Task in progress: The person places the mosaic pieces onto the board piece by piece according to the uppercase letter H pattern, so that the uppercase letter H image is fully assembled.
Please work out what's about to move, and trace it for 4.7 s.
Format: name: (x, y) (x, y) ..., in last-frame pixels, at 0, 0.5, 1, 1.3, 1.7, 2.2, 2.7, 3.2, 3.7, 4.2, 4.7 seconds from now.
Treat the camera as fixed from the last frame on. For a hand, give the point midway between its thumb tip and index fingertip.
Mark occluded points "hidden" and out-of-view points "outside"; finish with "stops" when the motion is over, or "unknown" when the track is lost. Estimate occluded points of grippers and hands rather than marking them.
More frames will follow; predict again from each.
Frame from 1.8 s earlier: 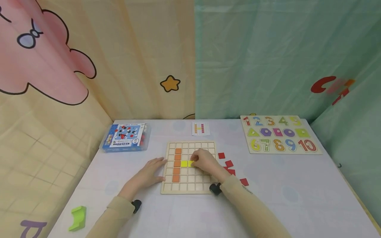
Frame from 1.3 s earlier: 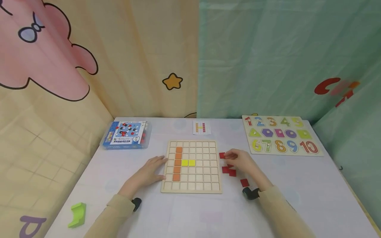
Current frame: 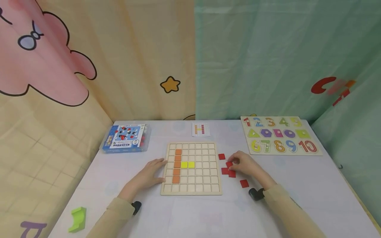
red square tile: (229, 165) (231, 163) (213, 147) (199, 148) (198, 150) stops
right hand: (228, 166) (229, 164) (212, 148) (198, 147) (196, 149) (197, 151) (197, 150) (216, 147) (222, 152) (221, 155) (220, 158)

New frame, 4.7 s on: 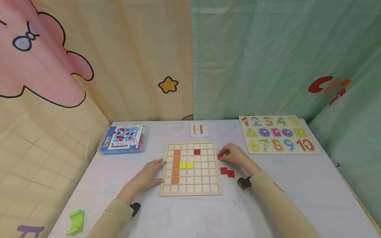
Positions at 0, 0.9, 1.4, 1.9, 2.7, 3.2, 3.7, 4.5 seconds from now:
red square tile: (220, 156) (214, 153) (197, 156) stops
red square tile: (231, 174) (231, 174) (231, 174) (231, 174) (231, 174) (231, 174) (230, 173) (223, 169)
right hand: (219, 158) (213, 153) (196, 155) (196, 159) (195, 159) (222, 163) (229, 172) (222, 170)

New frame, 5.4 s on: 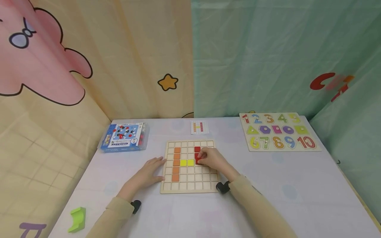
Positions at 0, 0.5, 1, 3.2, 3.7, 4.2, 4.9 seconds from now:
red square tile: (224, 168) (224, 168) (224, 168) (197, 169) stops
right hand: (197, 162) (196, 163) (216, 159) (195, 171) (195, 170) (196, 170) (238, 174)

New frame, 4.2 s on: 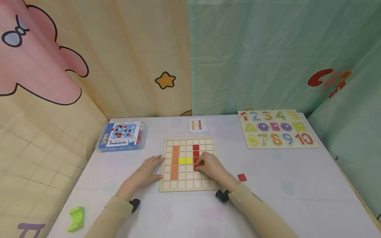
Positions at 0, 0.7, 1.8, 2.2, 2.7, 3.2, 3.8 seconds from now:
red square tile: (242, 177) (242, 177) (243, 178) (223, 170) (198, 171) (197, 174) (196, 174)
right hand: (194, 169) (236, 171) (242, 181) (222, 172) (197, 173) (196, 175) (196, 176)

